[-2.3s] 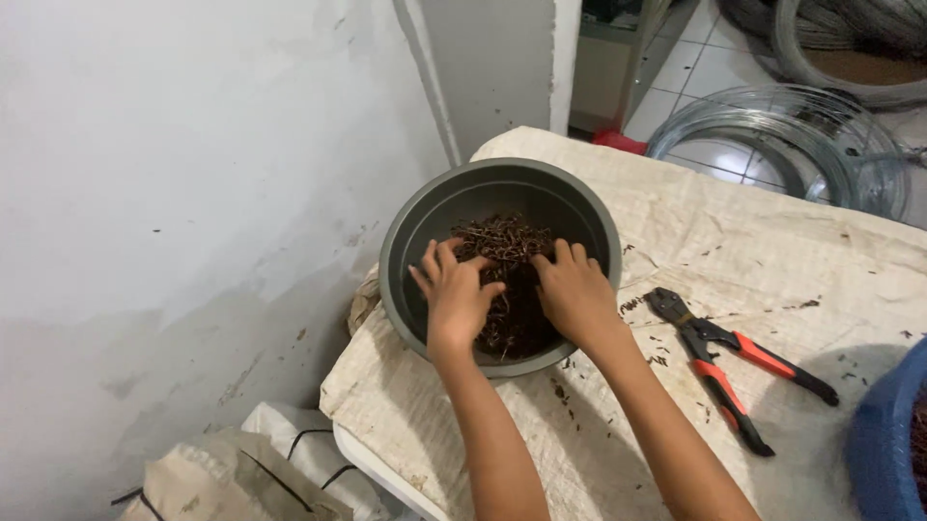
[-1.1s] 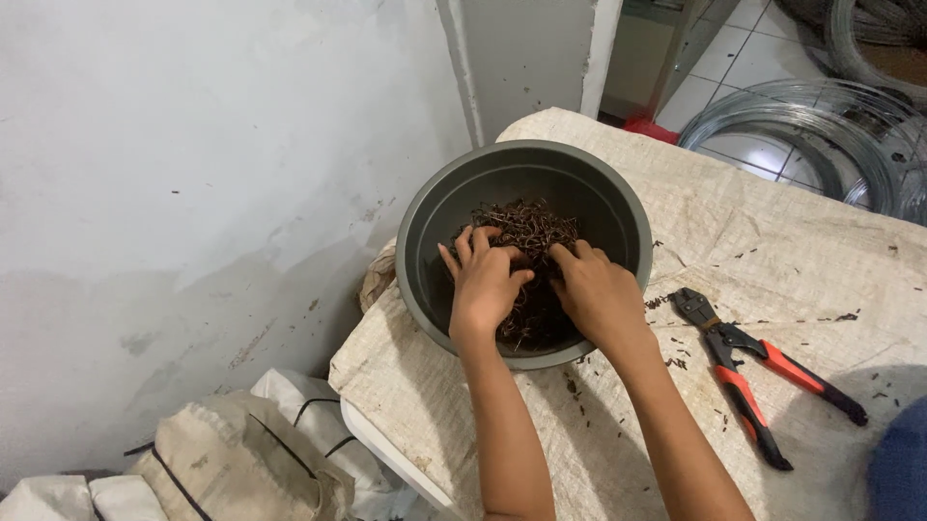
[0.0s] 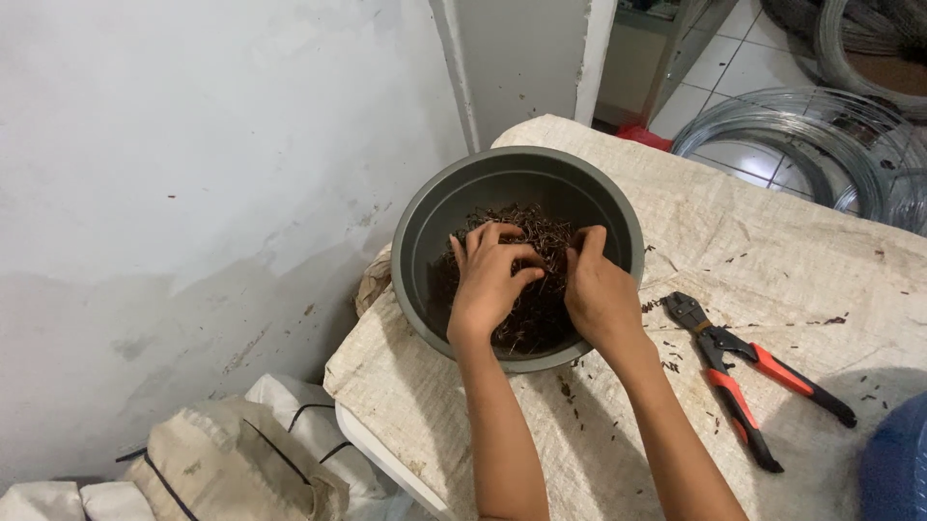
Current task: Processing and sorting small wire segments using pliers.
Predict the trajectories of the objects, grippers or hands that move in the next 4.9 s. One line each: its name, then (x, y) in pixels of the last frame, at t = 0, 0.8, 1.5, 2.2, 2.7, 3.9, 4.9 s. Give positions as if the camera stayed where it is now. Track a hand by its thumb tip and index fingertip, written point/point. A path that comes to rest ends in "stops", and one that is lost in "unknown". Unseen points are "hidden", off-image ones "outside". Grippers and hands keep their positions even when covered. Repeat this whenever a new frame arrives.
left hand: (543, 271)/(541, 267) (531, 271)/(523, 269) (529, 274)/(517, 275) (523, 264)/(512, 270) (519, 259)/(509, 259) (523, 277)/(520, 277) (620, 269)/(602, 273)
right hand: (574, 251)/(581, 240) (553, 285)/(549, 279) (556, 312)/(537, 295) (563, 309)/(536, 284) (561, 304)/(544, 269) (557, 279)/(548, 267) (621, 284)/(622, 276)

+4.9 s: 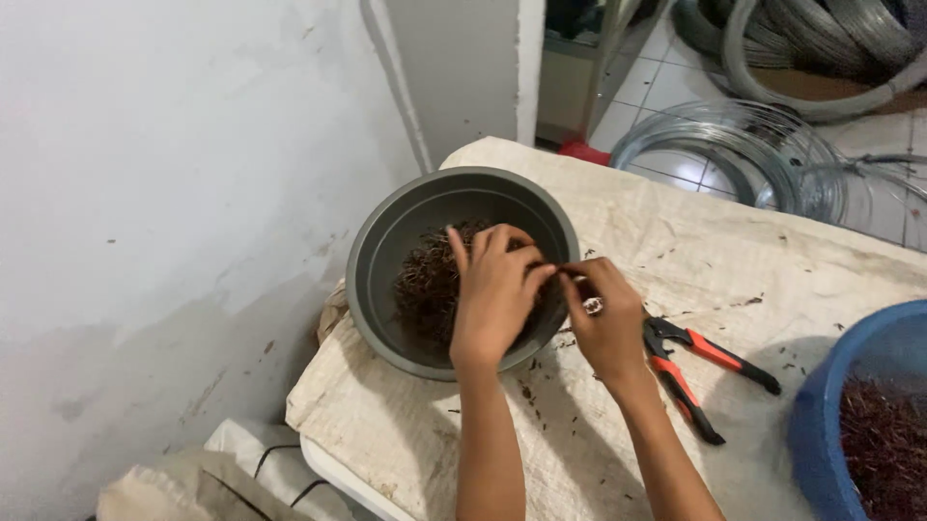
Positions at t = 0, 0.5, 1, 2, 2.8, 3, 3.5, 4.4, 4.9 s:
black and orange pliers: (671, 343) (671, 343) (671, 343) (675, 359) (704, 337) stops
small bent copper wire piece: (562, 272) (692, 301) (714, 310) (699, 300) (686, 282) (692, 290) (704, 295) (708, 282) (708, 283)
left hand: (556, 262)/(544, 268) (689, 319)/(676, 309) (715, 323)/(705, 313) (701, 312)/(691, 305) (697, 290)/(692, 292) (698, 292)/(692, 297) (719, 296)/(696, 287) (711, 281)/(704, 279) (713, 280)/(703, 278)
right hand: (562, 276)/(561, 270) (704, 299)/(704, 294) (721, 310)/(718, 307) (680, 364)/(705, 348) (691, 372)/(716, 321) (691, 370)/(721, 321) (689, 371)/(702, 335) (687, 376)/(686, 348) (687, 376)/(686, 346)

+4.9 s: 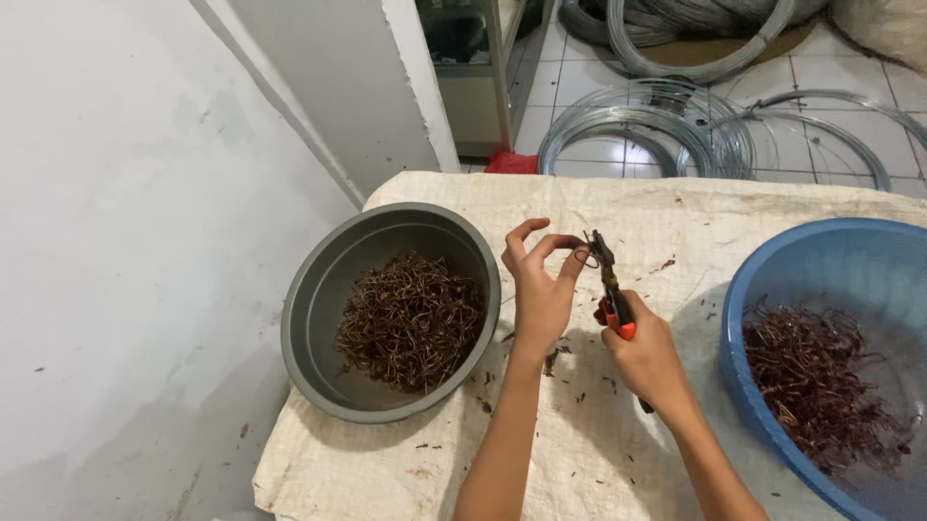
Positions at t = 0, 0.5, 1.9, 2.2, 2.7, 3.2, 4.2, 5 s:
right hand: (607, 337)/(602, 311) (604, 338)/(600, 308) (588, 327)/(602, 307) (587, 326)/(603, 306) (589, 329)/(599, 308) stops

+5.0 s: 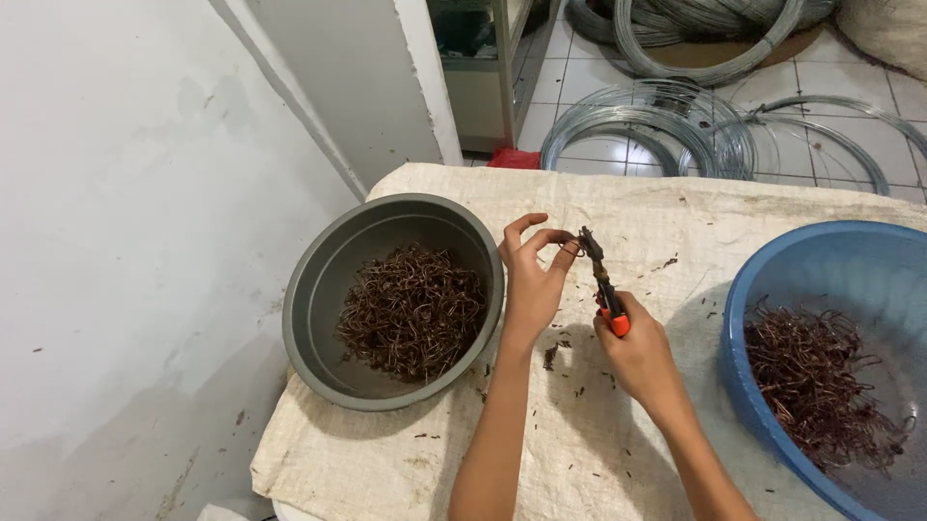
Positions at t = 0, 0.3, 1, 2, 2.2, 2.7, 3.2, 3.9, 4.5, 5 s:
black and orange pliers: (607, 294) (608, 294) (609, 296) (615, 302) (614, 306) (607, 288) (590, 311) (582, 308) stops
small bent copper wire piece: (579, 245) (580, 245) (582, 248) (569, 283) (559, 288) (546, 266) (552, 277) hidden hidden hidden
left hand: (579, 242)/(573, 243) (580, 244)/(574, 245) (583, 246)/(577, 246) (557, 280)/(552, 277) (550, 285)/(541, 281) (538, 262)/(528, 260) (553, 276)/(540, 272) (670, 308)/(661, 287) (481, 283)/(471, 267) (370, 300)/(357, 291)
right hand: (597, 323)/(599, 303) (597, 324)/(599, 304) (601, 324)/(600, 309) (622, 332)/(620, 305) (624, 332)/(622, 311) (619, 314)/(621, 300) (583, 335)/(613, 300) (756, 312)/(788, 298) (536, 285)/(527, 238) (427, 292)/(408, 278)

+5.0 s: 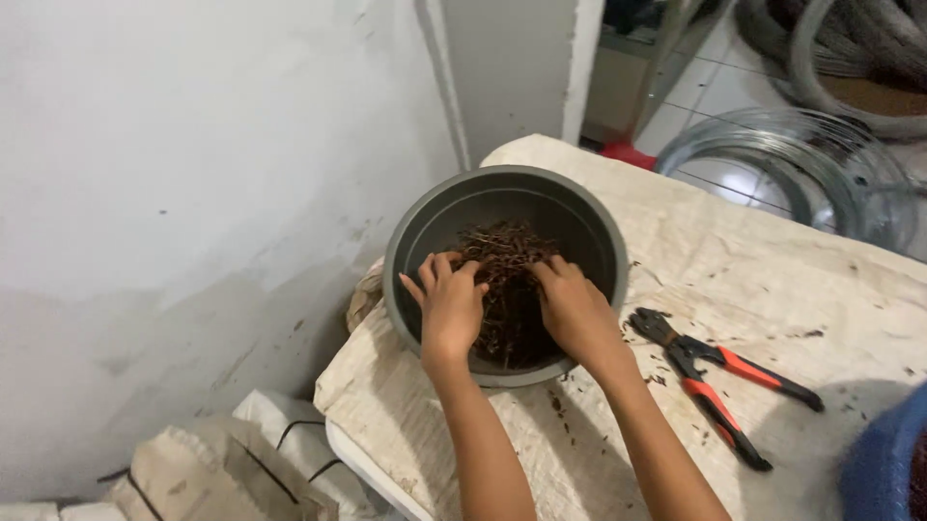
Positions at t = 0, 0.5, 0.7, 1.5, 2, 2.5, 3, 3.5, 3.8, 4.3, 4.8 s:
small bent copper wire piece: hidden hidden hidden hidden hidden hidden hidden (537, 267) (636, 263) (774, 314) (785, 315)
left hand: (490, 279)/(474, 265) (493, 296)/(487, 287) (489, 289)/(486, 283) (508, 247)/(502, 252) (508, 256)/(510, 258) (499, 249)/(496, 254) (508, 246)/(505, 259) (527, 240)/(525, 249) (634, 258)/(618, 253) (769, 341)/(768, 319) (800, 328)/(787, 321)
right hand: (550, 290)/(533, 268) (532, 300)/(525, 275) (537, 293)/(530, 276) (538, 284)/(534, 263) (529, 292)/(529, 276) (538, 281)/(536, 276) (527, 294)/(525, 261) (539, 282)/(535, 265) (652, 284)/(635, 274) (788, 331)/(767, 320) (799, 327)/(778, 329)

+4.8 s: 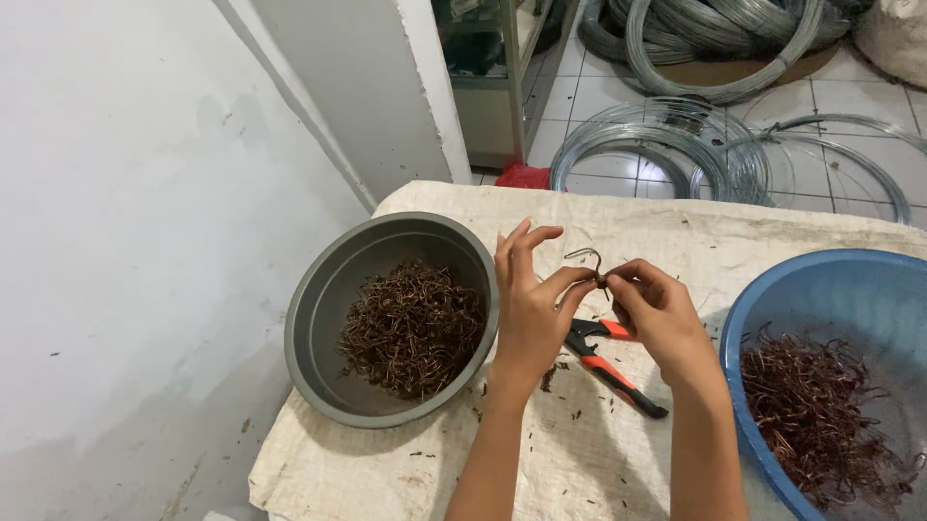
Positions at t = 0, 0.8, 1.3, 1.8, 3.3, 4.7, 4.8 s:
small bent copper wire piece: (597, 272) (591, 271) (589, 286) (592, 292) (596, 303) stops
left hand: (601, 279)/(592, 277) (588, 282)/(581, 277) (586, 299)/(578, 293) (590, 302)/(582, 295) (585, 292)/(579, 304) (599, 308)/(594, 303) (600, 309)/(593, 303)
right hand: (615, 279)/(603, 285) (600, 293)/(598, 283) (604, 305)/(603, 296) (608, 310)/(604, 301) (610, 319)/(609, 299) (612, 311)/(608, 304) (613, 311)/(608, 303)

